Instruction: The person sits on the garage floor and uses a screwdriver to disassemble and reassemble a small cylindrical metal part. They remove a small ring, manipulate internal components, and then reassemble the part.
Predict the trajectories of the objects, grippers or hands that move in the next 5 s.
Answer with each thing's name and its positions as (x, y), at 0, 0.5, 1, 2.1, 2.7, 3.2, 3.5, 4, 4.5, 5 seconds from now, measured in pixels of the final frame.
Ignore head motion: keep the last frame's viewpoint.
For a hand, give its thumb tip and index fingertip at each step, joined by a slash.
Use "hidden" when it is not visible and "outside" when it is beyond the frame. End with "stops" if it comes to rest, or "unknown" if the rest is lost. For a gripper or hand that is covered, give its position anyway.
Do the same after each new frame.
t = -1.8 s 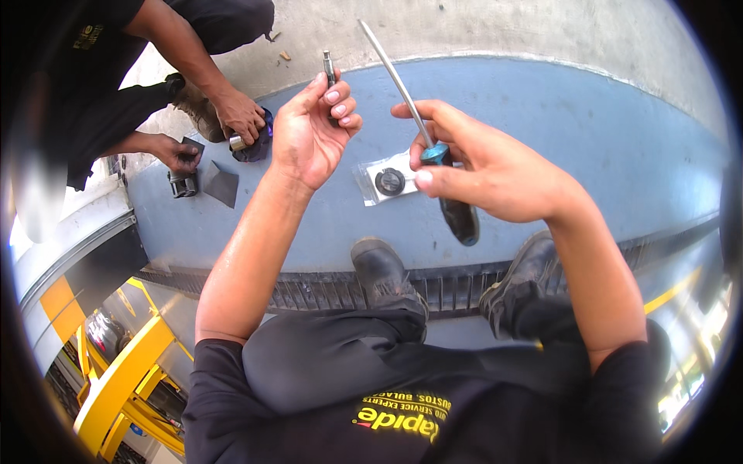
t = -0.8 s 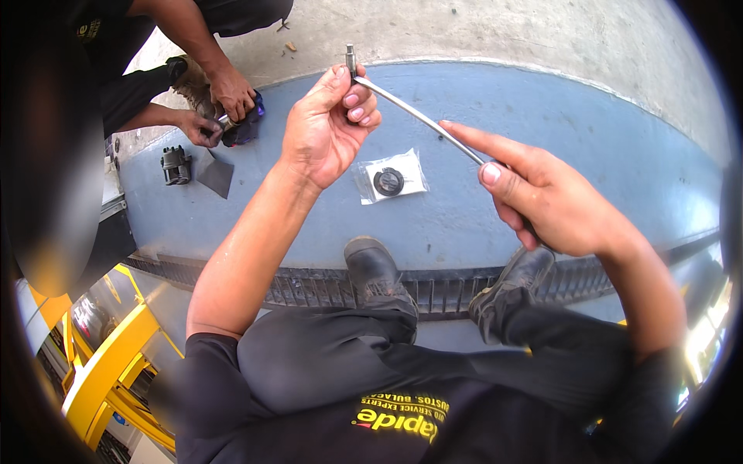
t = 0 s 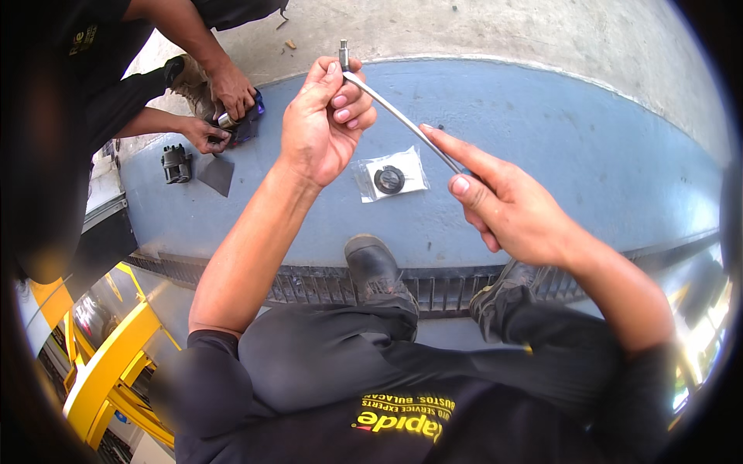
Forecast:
flathead screwdriver with black and teal handle: (453, 166) (430, 156) (421, 155) (452, 158) (450, 176) (424, 179) (438, 184) (442, 205) (450, 209) (447, 213)
cylindrical metal pin: (345, 70) (346, 62) (347, 53) (416, 80) (432, 84) (424, 81) (435, 83) (438, 90) (432, 88) (421, 102)
small black rubber ring: (345, 68) (346, 57) (348, 47) (417, 80) (433, 83) (425, 80) (436, 82) (441, 86) (434, 88) (426, 99)
left hand: (333, 65)/(353, 66) (333, 57)/(354, 56) (335, 50)/(358, 48) (403, 78)/(423, 84) (425, 91)/(431, 84) (413, 87)/(414, 80) (421, 87)/(435, 88) (422, 77)/(442, 93) (430, 94)/(424, 103) (411, 94)/(419, 120)
right hand: (454, 183)/(431, 144) (430, 181)/(417, 129) (416, 175)/(412, 116) (436, 109)/(423, 68) (446, 116)/(446, 85) (435, 111)/(441, 80) (445, 112)/(449, 81) (462, 118)/(453, 85) (445, 116)/(442, 96) (439, 121)/(436, 102)

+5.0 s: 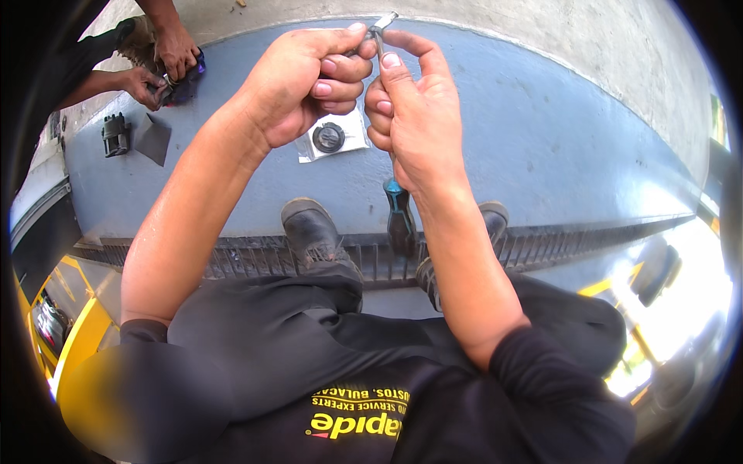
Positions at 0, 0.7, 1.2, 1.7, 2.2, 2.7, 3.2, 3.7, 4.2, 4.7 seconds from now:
flathead screwdriver with black and teal handle: (392, 157) (379, 157) (374, 156) (359, 153) (361, 155) (348, 145) (351, 146) (374, 143) (374, 153) (361, 149)
cylindrical metal pin: (369, 35) (364, 44) (373, 36) (372, 40) (365, 42) (358, 36) (356, 34) (364, 37) (365, 51) (359, 41)
small black rubber ring: (375, 31) (369, 40) (375, 36) (375, 40) (369, 42) (362, 35) (361, 33) (369, 29) (368, 50) (364, 40)
left hand: (359, 27)/(365, 52) (352, 40)/(357, 66) (360, 44)/(366, 47) (359, 50)/(362, 45) (353, 53)/(360, 39) (350, 39)/(342, 37) (335, 44)/(338, 40) (353, 42)/(359, 51) (348, 62)/(353, 53) (347, 55)/(356, 43)
right hand: (387, 55)/(386, 41) (379, 60)/(376, 49) (383, 57)/(379, 49) (378, 58)/(376, 52) (374, 63)/(375, 48) (367, 54)/(369, 40) (366, 48)/(352, 43) (376, 45)/(363, 39) (376, 64)/(368, 54) (371, 58)/(363, 46)

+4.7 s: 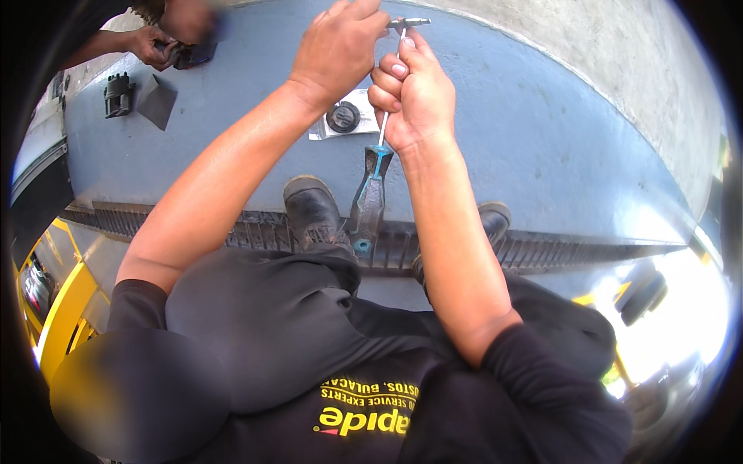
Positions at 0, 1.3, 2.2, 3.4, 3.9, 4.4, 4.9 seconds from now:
flathead screwdriver with black and teal handle: (382, 133) (465, 99) (456, 179) (471, 157) (489, 133) (481, 146) (478, 127)
cylindrical metal pin: (396, 23) (399, 72) (434, 94) (430, 100) (438, 101) (455, 118) (432, 105)
small black rubber ring: (402, 23) hidden hidden hidden (444, 103) (459, 118) (443, 103)
left hand: (381, 36)/(392, 25) (381, 74)/(399, 62) (392, 71)/(427, 62) (400, 92)/(411, 84) (416, 94)/(400, 99) (435, 98)/(413, 127) (423, 98)/(397, 125)
right hand: (406, 42)/(397, 29) (408, 67)/(412, 66) (443, 89)/(452, 122) (442, 103)/(452, 140) (451, 120)/(463, 111) (444, 126)/(468, 121) (444, 116)/(441, 98)

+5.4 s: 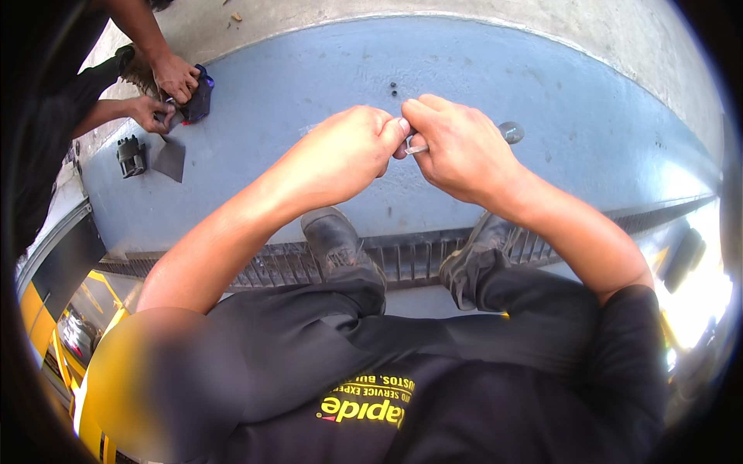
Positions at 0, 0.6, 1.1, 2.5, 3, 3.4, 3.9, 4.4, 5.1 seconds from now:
flathead screwdriver with black and teal handle: (462, 139) (461, 145) (437, 167) (444, 151) (464, 158) (477, 164) (464, 170) (445, 170) (449, 156)
cylindrical metal pin: (405, 135) (408, 142) (417, 155) (396, 140) (393, 142) (343, 96) (337, 97) (330, 89) (326, 86)
small black rubber ring: (414, 129) (417, 141) hidden hidden hidden (346, 88) (337, 81) (328, 73) (326, 72)
left hand: (410, 123)/(385, 159) (389, 144)/(372, 146) (391, 161)/(386, 157) (390, 140)/(393, 155) (388, 136)/(399, 150) (324, 66)/(372, 72) (323, 73)/(356, 72) (315, 67)/(347, 67) (314, 66)/(347, 65)
right hand: (420, 136)/(420, 130) (433, 151)/(424, 148) (426, 165)/(414, 158) (406, 132)/(423, 144) (395, 134)/(403, 148) (435, 133)/(444, 157) (431, 141)/(437, 151) (441, 194)/(412, 138) (444, 171)/(416, 123)

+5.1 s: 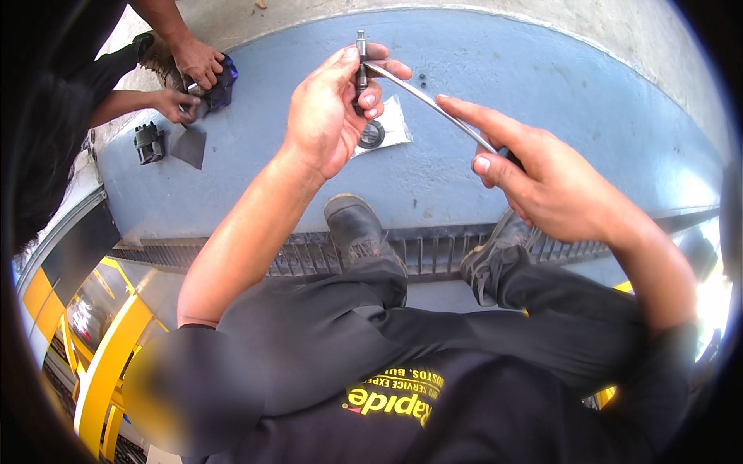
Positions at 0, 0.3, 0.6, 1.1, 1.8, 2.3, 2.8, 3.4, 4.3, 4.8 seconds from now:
flathead screwdriver with black and teal handle: (488, 147) (457, 129) (395, 103) (380, 87) (363, 78) (398, 63) (406, 88) (421, 79) (414, 104) (426, 79)
cylindrical metal pin: (361, 72) (344, 53) (329, 48) (316, 30) (319, 12) (356, 31) (384, 29) (389, 41) (383, 46) (389, 51)
small black rubber ring: (362, 58) (341, 37) (323, 28) (309, 13) outside (356, 31) (384, 25) (395, 41) hidden hidden
left hand: (350, 51)/(383, 52) (326, 38)/(360, 34) (310, 34)/(339, 28) (297, 23)/(328, 14) (313, 12)/(347, 18) (349, 36)/(361, 55) (378, 29)/(394, 51) (380, 42)/(399, 72) (369, 67)/(373, 51) (380, 52)/(399, 73)
right hand: (483, 161)/(454, 112) (451, 147)/(421, 87) (405, 152)/(384, 79) (384, 136)/(369, 65) (357, 88)/(353, 47) (389, 54)/(370, 7) (395, 38)/(398, 3) (416, 28)/(389, 29) (387, 43)/(384, 47) (393, 36)/(387, 34)

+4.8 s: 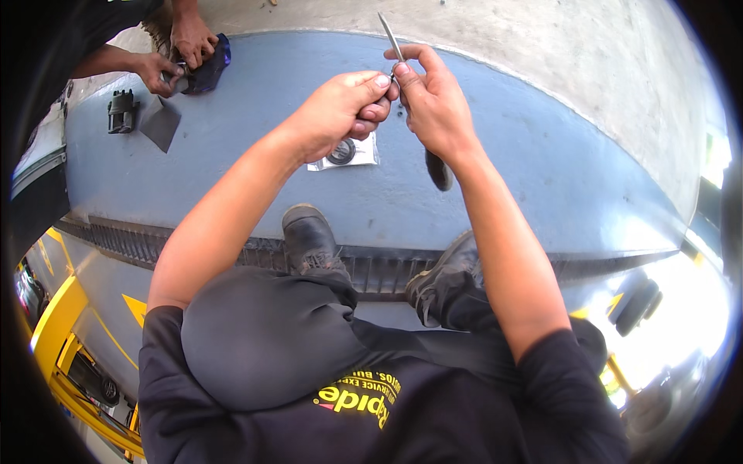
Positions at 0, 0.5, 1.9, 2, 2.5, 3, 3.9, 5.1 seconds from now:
flathead screwdriver with black and teal handle: (418, 110) (415, 127) (441, 143) stops
cylindrical metal pin: (391, 78) (387, 82) (367, 128) (370, 129) (367, 119) (380, 105) (378, 106) (380, 113)
small black rubber ring: (408, 105) (408, 105) (408, 105) (412, 105) (400, 104) (418, 92) (397, 95) (410, 100)
left hand: (383, 77)/(394, 99) (380, 97)/(370, 97) (363, 135)/(370, 136) (365, 136)/(373, 136) (363, 124)/(374, 127) (375, 110)/(385, 117) (372, 108)/(377, 119) (376, 117)/(375, 122)
right hand: (398, 65)/(391, 61) (404, 72)/(389, 83) (416, 104)/(423, 102) (408, 105)/(409, 103) (392, 99)/(389, 100) (410, 87)/(400, 91) (398, 102)/(396, 97) (400, 114)/(403, 110)

